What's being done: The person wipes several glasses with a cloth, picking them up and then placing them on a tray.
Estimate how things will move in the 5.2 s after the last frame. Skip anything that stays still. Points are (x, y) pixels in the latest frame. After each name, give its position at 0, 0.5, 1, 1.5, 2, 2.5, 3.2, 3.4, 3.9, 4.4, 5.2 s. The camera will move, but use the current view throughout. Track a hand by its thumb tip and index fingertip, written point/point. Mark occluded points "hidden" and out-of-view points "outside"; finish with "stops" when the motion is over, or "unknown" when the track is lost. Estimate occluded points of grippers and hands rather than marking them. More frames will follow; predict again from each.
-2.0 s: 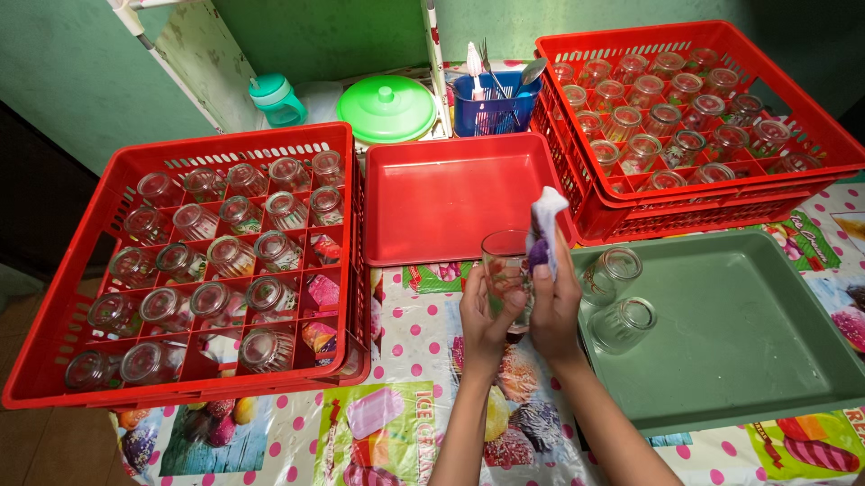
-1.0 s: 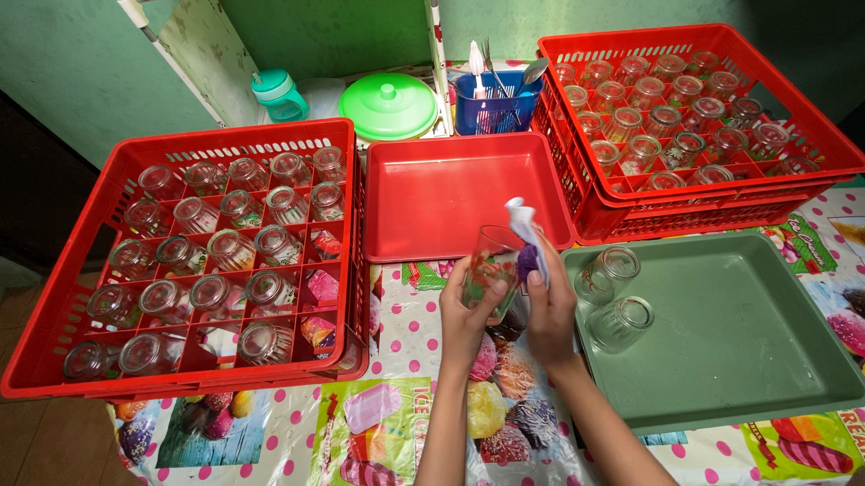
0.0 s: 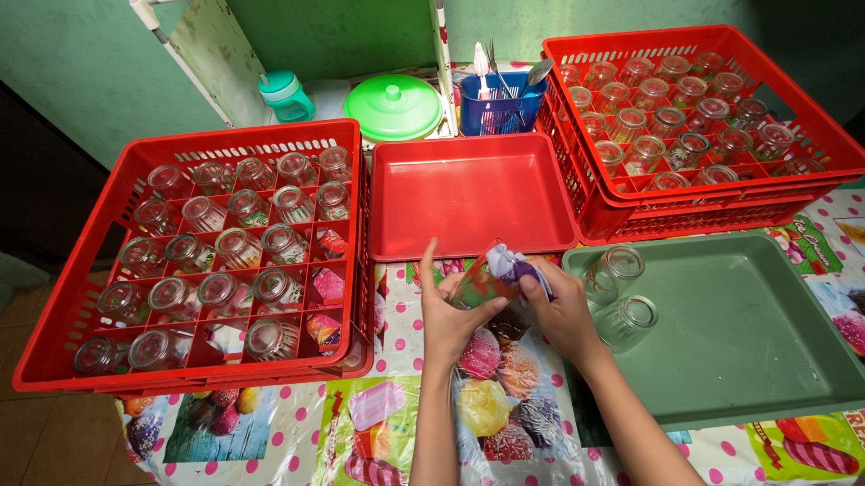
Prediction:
clear drinking glass with red and green floral print: (487, 279) (495, 280) (506, 283) (512, 283) (497, 287) (501, 285) (504, 289) (505, 298) (491, 306) (487, 302) (499, 303)
white and purple cloth: (515, 269) (492, 299) (500, 298) (519, 288) (488, 301) (495, 296) (509, 298) (511, 301) (474, 294) (480, 299) (540, 288)
left hand: (506, 301)/(439, 240) (487, 269)/(452, 244) (484, 272)/(492, 260) (487, 278)/(494, 255) (475, 279)/(482, 281) (479, 282)/(472, 254) (484, 291)/(474, 247) (479, 312)/(470, 244) (484, 292)/(476, 273) (475, 298)/(464, 270) (499, 344)/(484, 288)
right hand: (523, 275)/(517, 275) (467, 363)/(481, 294) (478, 355)/(473, 307) (507, 318)/(496, 278) (463, 352)/(472, 297) (482, 361)/(477, 287) (487, 340)/(482, 285) (541, 300)/(501, 280) (505, 365)/(471, 306) (477, 378)/(468, 306) (534, 303)/(530, 291)

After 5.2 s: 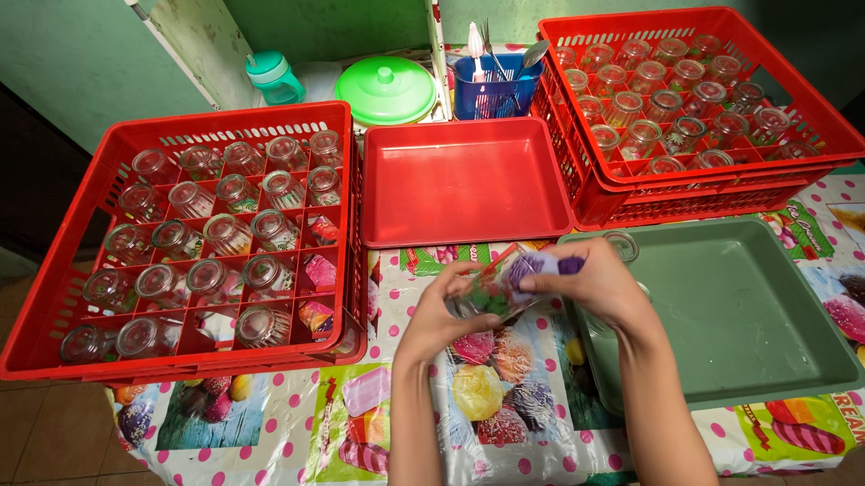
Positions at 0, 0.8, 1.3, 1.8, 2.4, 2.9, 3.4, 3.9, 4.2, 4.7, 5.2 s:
clear drinking glass with red and green floral print: (495, 286) (489, 227) (472, 223) (484, 243) (478, 230) (488, 239) (484, 244) (485, 242) (489, 243) (495, 251) (494, 242)
white and purple cloth: (535, 271) (525, 220) (511, 227) (516, 186) (495, 236) (514, 215) (518, 200) (527, 243) (526, 217) (523, 224) (532, 224)
left hand: (494, 327)/(480, 272) (494, 255)/(482, 224) (480, 252)/(473, 225) (499, 267)/(489, 234) (476, 267)/(471, 239) (496, 269)/(481, 237) (499, 277)/(471, 239) (458, 265)/(452, 226) (477, 263)/(466, 222) (522, 276)/(477, 228) (496, 267)/(473, 244)
right hand: (530, 287)/(525, 274) (508, 268)/(503, 238) (507, 279)/(510, 225) (512, 239)/(514, 185) (481, 298)/(485, 251) (532, 252)/(520, 218) (522, 245)/(518, 198) (529, 304)/(524, 240) (522, 280)/(521, 217) (556, 256)/(515, 234) (544, 283)/(532, 218)

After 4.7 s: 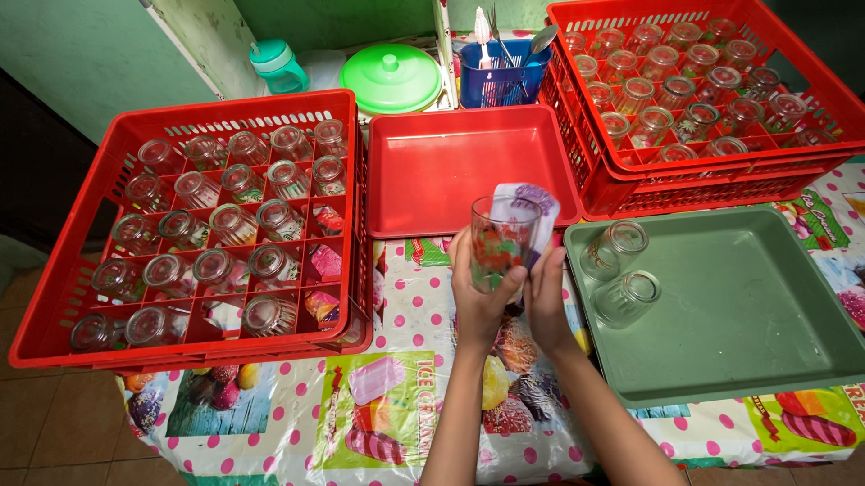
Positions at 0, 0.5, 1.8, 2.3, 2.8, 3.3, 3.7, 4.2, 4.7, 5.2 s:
clear drinking glass with red and green floral print: (500, 243) (499, 234) (499, 240) (485, 227) (492, 237) (500, 238) (502, 246) (500, 234) (501, 243) (502, 244)
white and purple cloth: (528, 216) (537, 215) (519, 217) (523, 203) (523, 225) (545, 215) (531, 221) (543, 237) (521, 225) (540, 225)
left hand: (527, 268)/(482, 220) (501, 259)/(478, 236) (528, 272)/(476, 232) (495, 252)/(474, 239) (521, 262)/(465, 234) (500, 255)/(485, 235) (507, 259)/(496, 229) (506, 249)/(484, 222) (474, 248)/(455, 228) (515, 254)/(488, 224)
right hand: (561, 248)/(520, 226) (548, 275)/(537, 210) (562, 242)/(515, 219) (515, 263)/(513, 211) (542, 252)/(513, 270) (530, 269)/(532, 217) (548, 257)/(510, 240) (535, 284)/(531, 232) (568, 246)/(526, 224) (554, 278)/(522, 232)

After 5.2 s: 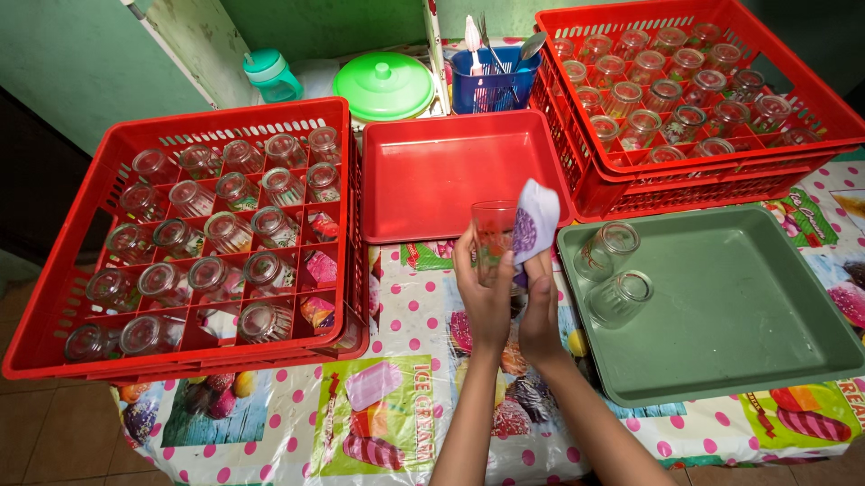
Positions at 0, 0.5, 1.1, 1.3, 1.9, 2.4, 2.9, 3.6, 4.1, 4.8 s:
clear drinking glass with red and green floral print: (495, 243) (501, 250) (480, 276) (483, 277) (491, 283) (486, 287) (489, 300) (482, 294) (494, 285) (489, 271)
white and purple cloth: (532, 224) (526, 220) (491, 296) (485, 285) (493, 310) (472, 276) (488, 302) (491, 320) (496, 303) (485, 292)
left hand: (508, 253)/(480, 223) (521, 268)/(480, 224) (463, 249)/(449, 226) (471, 254)/(450, 229) (479, 261)/(464, 232) (479, 258)/(454, 241) (481, 286)/(461, 246) (464, 271)/(459, 247) (480, 266)/(466, 251) (485, 257)/(461, 233)
right hand: (547, 277)/(514, 231) (560, 237)/(527, 219) (466, 342)/(468, 317) (477, 326)/(471, 305) (520, 303)/(489, 284) (453, 372)/(483, 283) (486, 415)/(473, 325) (506, 343)/(490, 323) (501, 364)/(484, 296) (473, 342)/(467, 286)

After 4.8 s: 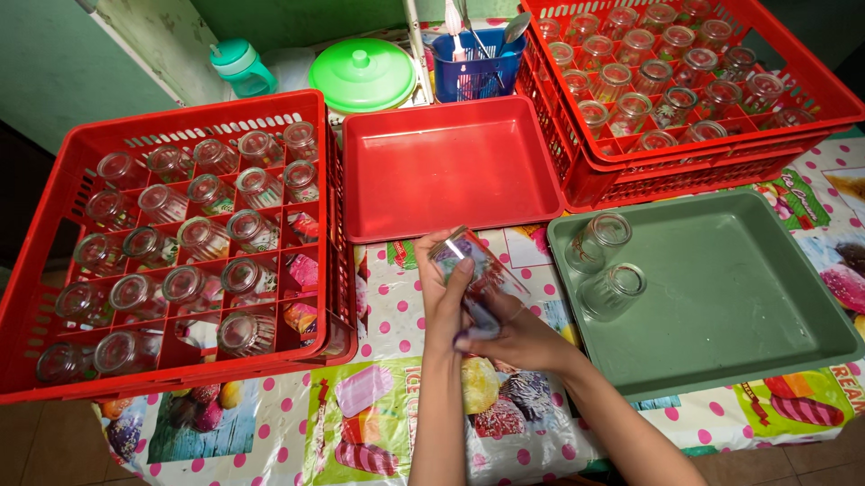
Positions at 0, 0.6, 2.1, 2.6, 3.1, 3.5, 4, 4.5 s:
clear drinking glass with red and green floral print: (476, 273) (490, 285) (484, 276) (459, 258) (481, 256) (471, 251) (483, 261) (465, 254)
white and purple cloth: (473, 293) (477, 279) (527, 251) (511, 244) (535, 211) (518, 234) (532, 216) (502, 241)
left hand: (470, 259)/(445, 234) (496, 273)/(445, 234) (484, 310)/(464, 273) (470, 280)/(446, 236) (487, 279)/(471, 249) (453, 263)/(447, 220) (465, 269)/(481, 239) (428, 257)/(435, 243)
right hand: (462, 346)/(454, 287) (478, 385)/(476, 310) (495, 273)/(515, 256) (486, 314)/(488, 262) (523, 277)/(524, 221) (509, 300)/(509, 242) (529, 270)/(521, 221) (497, 296)/(500, 245)

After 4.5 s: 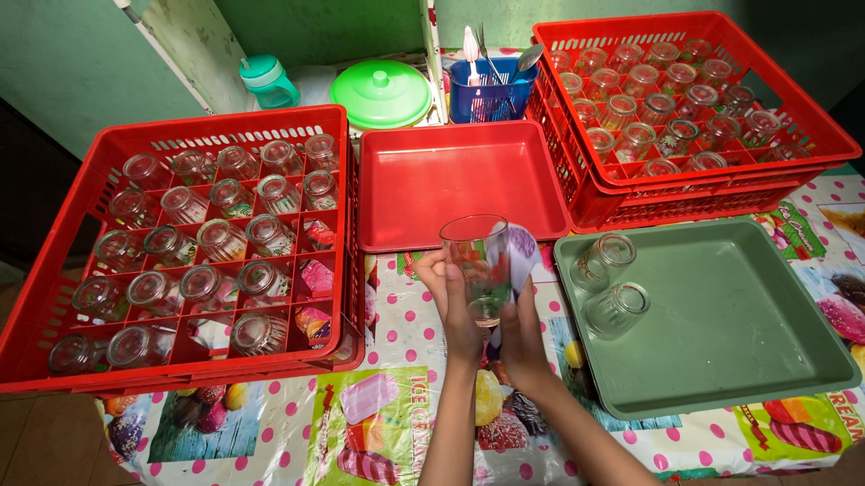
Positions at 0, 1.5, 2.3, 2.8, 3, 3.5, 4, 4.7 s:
clear drinking glass with red and green floral print: (480, 266) (513, 268) (514, 278) (503, 269) (509, 270) (493, 299) (501, 323) (509, 320)
white and purple cloth: (516, 255) (532, 222) (549, 223) (542, 268) (553, 259) (494, 255) (485, 315) (497, 320)
left hand: (446, 268)/(451, 255) (465, 262)/(499, 244) (470, 265)/(486, 264) (463, 249)/(481, 256) (469, 252)/(483, 266) (456, 262)/(479, 274) (473, 261)/(478, 282) (482, 254)/(482, 281)
right hand: (512, 308)/(512, 259) (565, 253)/(534, 259) (571, 267)/(557, 221) (529, 314)/(549, 275) (540, 310)/(557, 266) (517, 303)/(509, 273) (492, 385)/(488, 339) (496, 378)/(495, 334)

